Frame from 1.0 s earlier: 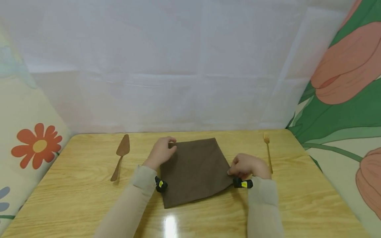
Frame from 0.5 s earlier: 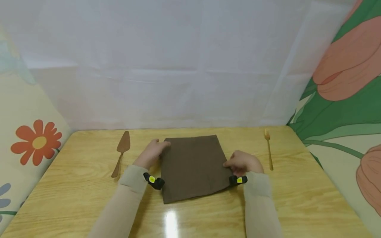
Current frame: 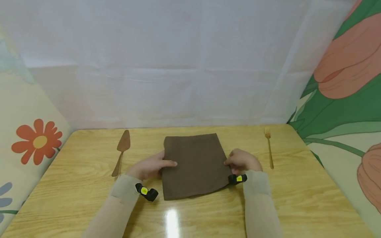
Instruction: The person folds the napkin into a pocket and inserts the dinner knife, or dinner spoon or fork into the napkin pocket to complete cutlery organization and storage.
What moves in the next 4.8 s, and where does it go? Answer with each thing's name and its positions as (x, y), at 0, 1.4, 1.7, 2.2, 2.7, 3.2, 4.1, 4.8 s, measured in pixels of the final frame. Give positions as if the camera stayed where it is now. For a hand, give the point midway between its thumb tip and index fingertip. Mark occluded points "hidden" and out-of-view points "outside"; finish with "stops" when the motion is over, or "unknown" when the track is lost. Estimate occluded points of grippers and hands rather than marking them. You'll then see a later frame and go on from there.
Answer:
left hand: (165, 155) (150, 155) (151, 154) (157, 143) (171, 151) (171, 158) (176, 172) (173, 161)
right hand: (214, 163) (211, 165) (212, 161) (201, 154) (188, 167) (189, 167) (195, 157) (196, 170)

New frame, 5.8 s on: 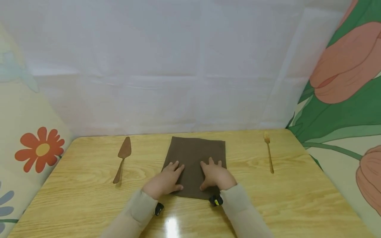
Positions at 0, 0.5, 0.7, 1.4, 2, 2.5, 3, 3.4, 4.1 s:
brown cloth napkin: (195, 167) (194, 167) (193, 166) (191, 162) (191, 163) (191, 160) (191, 158) (190, 162) (190, 159)
left hand: (171, 176) (170, 179) (170, 180) (162, 182) (154, 185) (157, 173) (156, 165) (152, 172) (149, 173)

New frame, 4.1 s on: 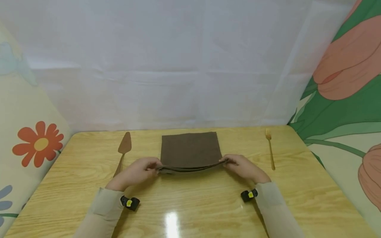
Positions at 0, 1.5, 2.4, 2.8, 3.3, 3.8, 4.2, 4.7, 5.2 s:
left hand: (149, 169) (149, 164) (151, 160) (152, 163) (151, 165) (151, 160) (151, 159) (151, 152) (153, 159)
right hand: (209, 163) (212, 162) (210, 157) (210, 160) (210, 159) (208, 159) (207, 153) stops

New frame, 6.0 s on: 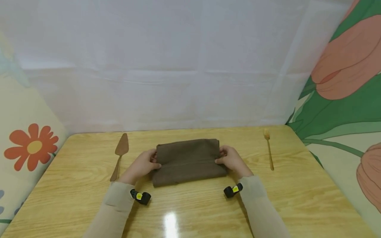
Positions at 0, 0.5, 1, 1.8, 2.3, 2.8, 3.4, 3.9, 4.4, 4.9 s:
left hand: (151, 158) (150, 163) (151, 158) (148, 159) (148, 161) (154, 159) (153, 170) (153, 177) (151, 165) (151, 159)
right hand: (204, 156) (203, 156) (203, 151) (206, 156) (200, 158) (194, 164) (193, 168) (193, 168) (173, 165) (162, 163)

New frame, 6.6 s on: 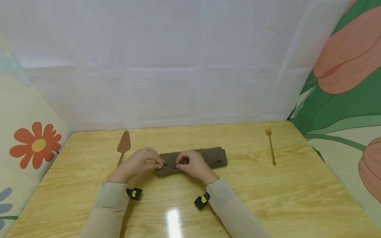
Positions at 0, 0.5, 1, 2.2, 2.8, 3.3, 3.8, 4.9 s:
left hand: (151, 166) (152, 168) (153, 168) (153, 171) (152, 170) (153, 166) (152, 169) (150, 174)
right hand: (165, 165) (162, 168) (160, 171) (160, 171) (160, 172) (162, 173) (162, 173) (198, 163)

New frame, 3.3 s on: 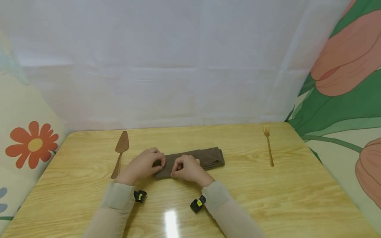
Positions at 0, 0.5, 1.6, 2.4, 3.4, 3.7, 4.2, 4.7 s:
left hand: (152, 166) (150, 169) (148, 174) (148, 172) (150, 162) (151, 157) (150, 153) (150, 156)
right hand: (160, 173) (160, 173) (197, 164) (201, 166) (204, 161) (207, 155) (207, 148) (202, 151)

